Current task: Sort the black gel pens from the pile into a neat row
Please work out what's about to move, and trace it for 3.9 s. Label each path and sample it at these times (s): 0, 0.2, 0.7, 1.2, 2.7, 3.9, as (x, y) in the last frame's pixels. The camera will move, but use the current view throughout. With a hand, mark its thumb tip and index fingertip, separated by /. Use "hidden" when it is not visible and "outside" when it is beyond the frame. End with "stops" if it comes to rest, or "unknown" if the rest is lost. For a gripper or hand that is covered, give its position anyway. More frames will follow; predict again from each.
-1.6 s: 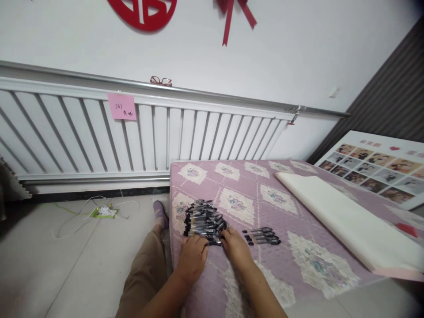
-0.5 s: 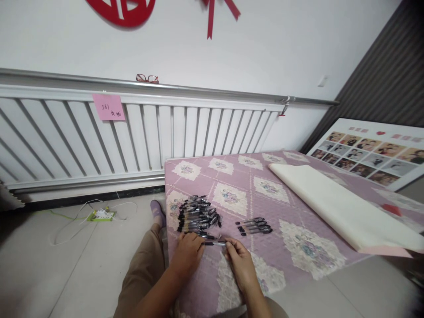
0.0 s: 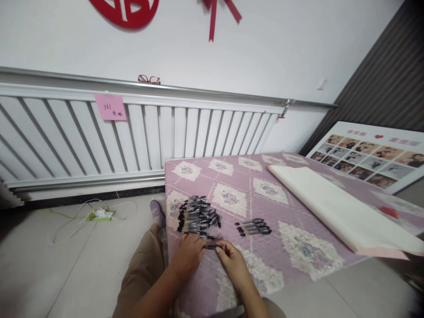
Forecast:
black gel pen: (203, 246) (204, 246) (204, 246) (203, 249) (261, 241) (260, 239)
clear and black pen cap: (215, 247) (215, 246) (216, 247) (214, 249) (273, 239) (272, 238)
left hand: (204, 247)/(207, 247) (204, 247)/(207, 244) (203, 246)/(205, 247) (203, 248)/(204, 250) (203, 249)/(207, 245) (198, 242)/(202, 237)
right hand: (217, 246)/(215, 245) (219, 245)/(216, 243) (220, 244)/(217, 244) (218, 246)/(216, 249) (277, 234)/(274, 234) (280, 237)/(278, 238)

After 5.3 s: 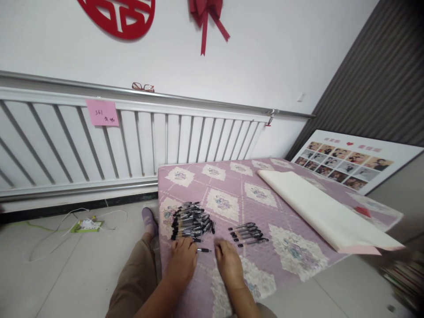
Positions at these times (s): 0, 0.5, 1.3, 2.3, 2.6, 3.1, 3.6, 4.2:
small silver pen tip: hidden hidden (216, 244) (211, 251) stops
right hand: (218, 245)/(215, 245) (221, 245)/(216, 241) (216, 244)/(216, 242) (211, 250)/(210, 249) (209, 252)/(208, 252) stops

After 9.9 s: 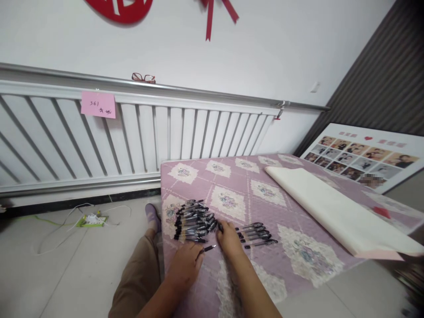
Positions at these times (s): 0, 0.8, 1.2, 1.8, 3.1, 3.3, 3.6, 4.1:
clear and black pen cap: (220, 226) (226, 242) (225, 247) (223, 254) (216, 256) stops
left hand: (201, 255)/(205, 251) (200, 254)/(205, 248) (197, 252)/(204, 247) (198, 253)/(204, 250) (202, 256)/(205, 251) (201, 255)/(204, 253) (201, 254)/(203, 257) (202, 256)/(203, 259)
right hand: (221, 230)/(216, 222) (224, 246)/(222, 245) (226, 248)/(224, 244) (225, 250)/(223, 250) (218, 255)/(216, 252) (219, 254)/(217, 252) (218, 256)/(216, 255) (218, 257)/(217, 259)

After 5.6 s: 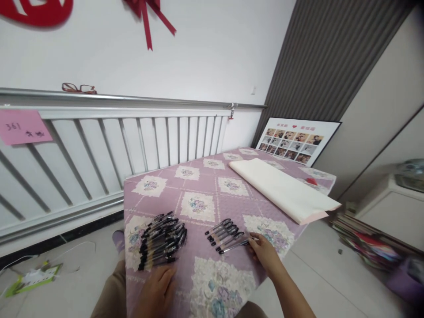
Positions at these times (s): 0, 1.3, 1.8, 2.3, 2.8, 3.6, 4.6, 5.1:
left hand: (172, 280)/(177, 270) (172, 278)/(178, 270) (164, 273)/(171, 261) (163, 273)/(169, 260) (164, 273)/(170, 265) (162, 269)/(169, 263) (160, 271)/(166, 268) (161, 269)/(168, 264)
right hand: (248, 237)/(247, 234) (242, 242)/(240, 242) (192, 266)/(189, 266) (192, 265)/(190, 264) (180, 267)/(176, 266) (172, 254)/(168, 253) (184, 253)/(181, 250) (181, 254)/(181, 252)

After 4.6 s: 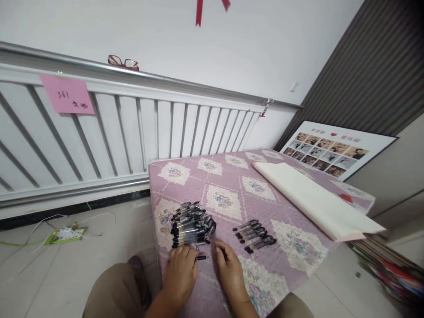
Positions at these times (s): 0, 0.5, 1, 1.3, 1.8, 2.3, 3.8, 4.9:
small silver pen tip: hidden (216, 247) (212, 253) (209, 257) (208, 260) (209, 260) (208, 260) (213, 256)
right hand: (218, 248)/(214, 244) (217, 248)/(214, 246) (214, 253)/(211, 252) (212, 256)/(209, 257) (211, 260)/(208, 262) (211, 261)/(209, 259) (208, 260)/(206, 264) (213, 255)/(211, 260)

